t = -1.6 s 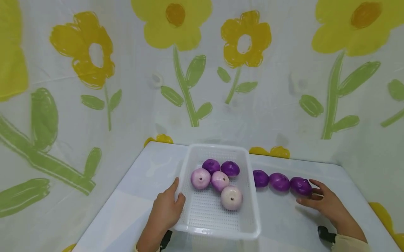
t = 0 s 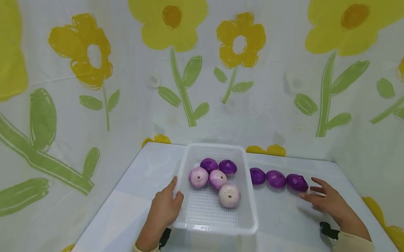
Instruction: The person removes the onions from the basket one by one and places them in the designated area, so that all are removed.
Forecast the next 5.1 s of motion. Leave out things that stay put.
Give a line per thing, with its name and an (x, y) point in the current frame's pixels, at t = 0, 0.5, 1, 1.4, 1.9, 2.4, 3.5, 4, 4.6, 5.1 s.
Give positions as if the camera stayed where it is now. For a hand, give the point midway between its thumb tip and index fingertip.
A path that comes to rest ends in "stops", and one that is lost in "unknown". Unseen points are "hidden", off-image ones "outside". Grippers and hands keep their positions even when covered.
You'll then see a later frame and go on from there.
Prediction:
pale pink-purple onion: (198, 177) (198, 177) (198, 177) (198, 177) (197, 180) (197, 182) (205, 172) (220, 176) (264, 186) (272, 185)
right hand: (308, 185) (260, 169) (211, 171) (203, 173) (198, 181) (198, 182) (205, 173) (221, 176) (266, 186) (274, 188)

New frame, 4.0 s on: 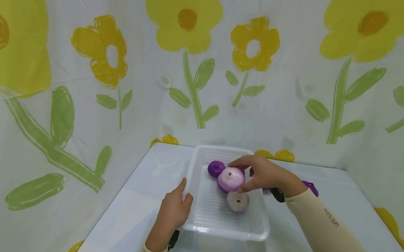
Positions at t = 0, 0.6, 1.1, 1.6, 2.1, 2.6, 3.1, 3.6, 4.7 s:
pale pink-purple onion: (231, 179) (277, 190) (284, 190) (282, 192) (276, 196) (272, 197) (270, 197) stops
right hand: (232, 179) (278, 191) (286, 193) (283, 193) (276, 196) (271, 198) (269, 199) (269, 200) (276, 198)

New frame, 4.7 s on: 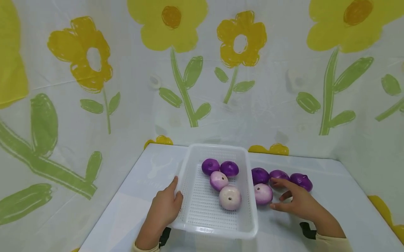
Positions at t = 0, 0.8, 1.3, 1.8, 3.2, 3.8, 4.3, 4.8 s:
whitish onion: (230, 198) (230, 198) (230, 198) (230, 198) (228, 202) (223, 200) (226, 199) (249, 186)
right hand: (270, 193) (267, 184) (240, 185) (226, 194) (224, 204) (221, 201) (228, 198) (253, 186)

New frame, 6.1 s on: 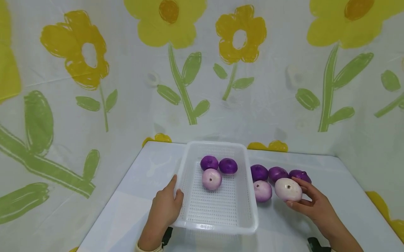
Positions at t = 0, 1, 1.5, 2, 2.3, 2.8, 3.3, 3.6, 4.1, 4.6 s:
whitish onion: (288, 190) (287, 193) (287, 194) (286, 195) (281, 194) (283, 200) stops
right hand: (289, 189) (287, 193) (287, 194) (287, 195) (288, 196) (288, 197) (292, 201) (292, 203) (297, 205) (297, 201)

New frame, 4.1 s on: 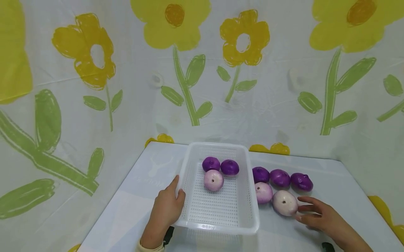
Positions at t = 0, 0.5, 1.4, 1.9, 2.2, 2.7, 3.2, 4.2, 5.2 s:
pale pink-purple onion: (213, 180) (213, 180) (213, 180) (213, 180) (213, 180) (212, 181) (212, 184) (221, 182) (260, 183)
right hand: (298, 207) (298, 204) (265, 173) (230, 171) (218, 177) (213, 182) (210, 185) (219, 185) (260, 184)

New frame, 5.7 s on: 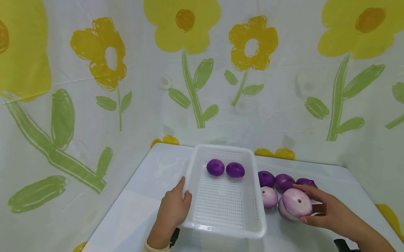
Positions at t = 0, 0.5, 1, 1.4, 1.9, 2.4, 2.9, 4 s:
pale pink-purple onion: (297, 202) (310, 207) (315, 206) (320, 206) (320, 212) (317, 210) (315, 210) (313, 210)
right hand: (298, 204) (310, 207) (315, 206) (320, 205) (322, 212) (319, 211) stops

